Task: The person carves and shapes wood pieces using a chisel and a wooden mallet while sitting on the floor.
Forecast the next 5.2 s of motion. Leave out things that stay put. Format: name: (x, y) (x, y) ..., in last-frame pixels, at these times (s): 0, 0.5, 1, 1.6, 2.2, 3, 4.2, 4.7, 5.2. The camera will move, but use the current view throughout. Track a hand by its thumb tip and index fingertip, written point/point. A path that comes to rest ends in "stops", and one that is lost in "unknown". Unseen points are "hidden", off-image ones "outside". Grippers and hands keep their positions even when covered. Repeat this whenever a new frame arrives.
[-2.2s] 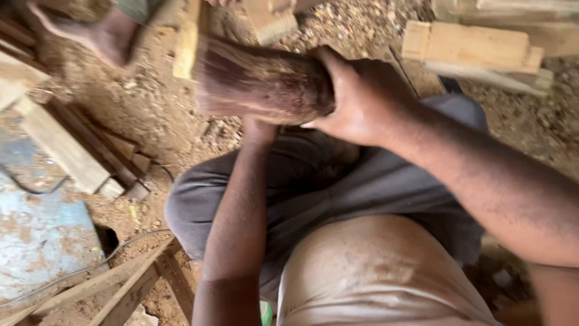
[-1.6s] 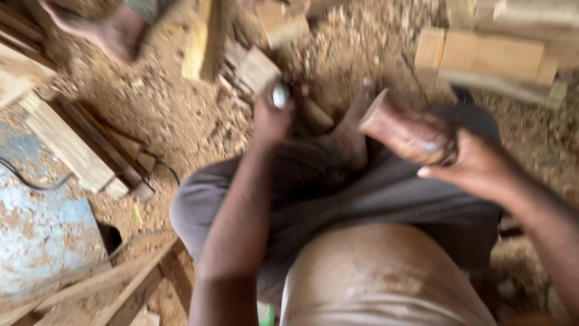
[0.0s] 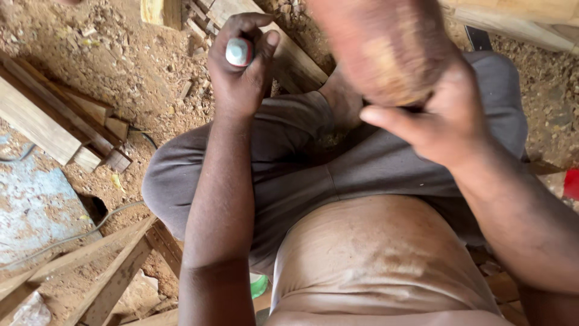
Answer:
wooden mallet: (385, 47) (284, 51) (248, 31) (249, 48) (310, 0) (439, 49) (479, 19) (465, 43) (457, 40)
chisel with blue and pink handle: (239, 52) (232, 53) (226, 55) (231, 49) (235, 44) (243, 75) (302, 68) (293, 104) (287, 98)
left hand: (276, 34)/(265, 26) (247, 41)/(243, 32) (249, 39)/(243, 28) (236, 45)/(234, 29) (252, 41)/(249, 29) (263, 92)/(244, 85) (304, 70)/(284, 57) (293, 116)/(274, 88) (286, 106)/(260, 73)
right hand: (368, 109)/(388, 40) (322, 76)/outside (302, 78)/outside (291, 91)/(300, 15) (344, 71)/(362, 4) (440, 95)/(449, 78) (473, 67)/(485, 57) (459, 91)/(466, 80) (455, 90)/(468, 69)

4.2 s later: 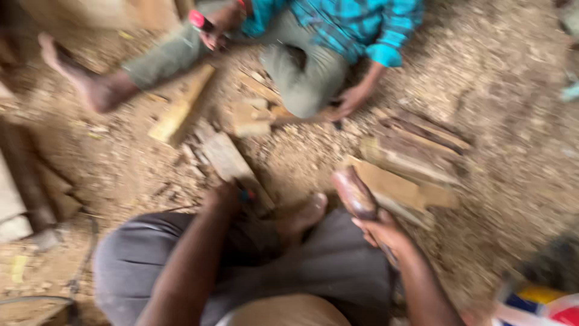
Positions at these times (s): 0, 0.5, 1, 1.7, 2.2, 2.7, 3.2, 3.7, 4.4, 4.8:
wooden mallet: (356, 195) (350, 206) (346, 203) (360, 196) (359, 193) (346, 189) (267, 201) (344, 186) (378, 211) (274, 202)
chisel with blue and pink handle: (245, 196) (232, 220) (227, 215) (213, 184) (215, 185) (227, 184) (229, 191) (241, 192) (230, 190) (193, 179)
left hand: (247, 197)/(233, 185) (229, 230)/(219, 204) (224, 221)/(211, 190) (236, 187)/(227, 176) (240, 186)/(224, 191) (249, 192)/(238, 191) (251, 200)/(247, 195) (259, 200)/(253, 195) (249, 195)/(244, 187) (212, 169)/(216, 173)
right hand: (356, 221)/(362, 217) (349, 235)/(353, 230) (347, 234)/(354, 224) (360, 226)/(364, 219) (359, 224)/(365, 216) (346, 226)/(358, 207) (284, 236)/(290, 198) (290, 214)/(299, 201) (367, 226)/(363, 225) (294, 238)/(294, 205)

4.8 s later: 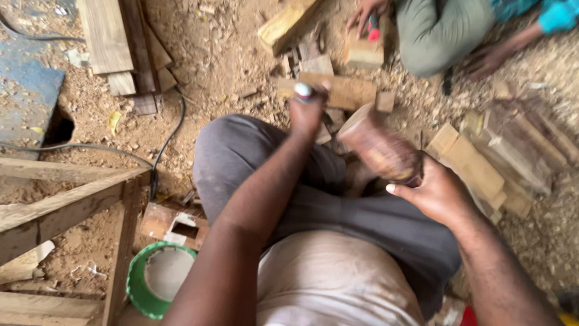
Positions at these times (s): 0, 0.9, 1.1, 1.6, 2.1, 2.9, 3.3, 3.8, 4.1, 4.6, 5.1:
wooden mallet: (382, 147) (403, 134) (512, 127) (392, 163) (465, 215) (410, 134) (472, 237) (473, 221) (476, 213) (362, 116) (485, 136)
chisel with blue and pink handle: (303, 91) (299, 79) (333, 93) (324, 113) (386, 75) (383, 91) (359, 90) (317, 87) (330, 95) (322, 113) (322, 104)
left hand: (326, 89)/(326, 95) (331, 87)/(333, 80) (350, 106)/(351, 95) (336, 112)/(326, 104) (387, 90)/(384, 77) (383, 106)/(375, 89) (400, 98)/(390, 90) (342, 100)/(325, 94) (354, 110)/(338, 105) (338, 124)/(339, 112) (342, 117)/(342, 101)
right hand: (387, 188)/(399, 158) (391, 181)/(413, 144) (446, 185)/(464, 170) (391, 194)/(404, 175) (438, 241)/(442, 241) (408, 177)/(415, 167) (444, 262)/(442, 268) (444, 243)/(445, 245) (443, 236)/(454, 230) (369, 136)/(378, 133) (423, 177)/(433, 161)

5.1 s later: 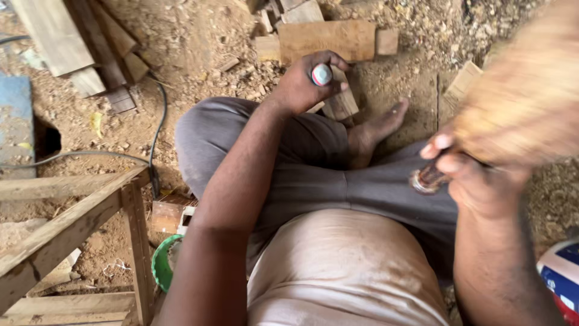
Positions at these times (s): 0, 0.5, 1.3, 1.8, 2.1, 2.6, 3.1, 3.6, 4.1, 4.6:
wooden mallet: (525, 100) (422, 101) (465, 99) (377, 123) (434, 143) (475, 199) (471, 199) (469, 195) (477, 189) (458, 119)
chisel with blue and pink handle: (321, 75) (307, 56) (330, 90) (288, 67) (265, 54) (314, 102) (339, 89) (410, 75) (404, 79) (406, 91)
left hand: (346, 87)/(344, 68) (340, 58)/(338, 44) (353, 102)/(354, 87) (347, 117)/(349, 105) (291, 40)/(288, 52) (316, 116)/(304, 75) (352, 107)/(341, 70) (417, 94)/(412, 69) (410, 99)/(410, 79) (411, 112)/(410, 97)
right hand: (445, 157)/(457, 135) (405, 155)/(421, 118) (404, 156)/(433, 125) (384, 151)/(409, 123) (424, 189)/(441, 160) (446, 228)/(455, 223) (445, 227)/(454, 222) (442, 223)/(448, 222) (449, 217)/(454, 215) (438, 162)/(452, 147)

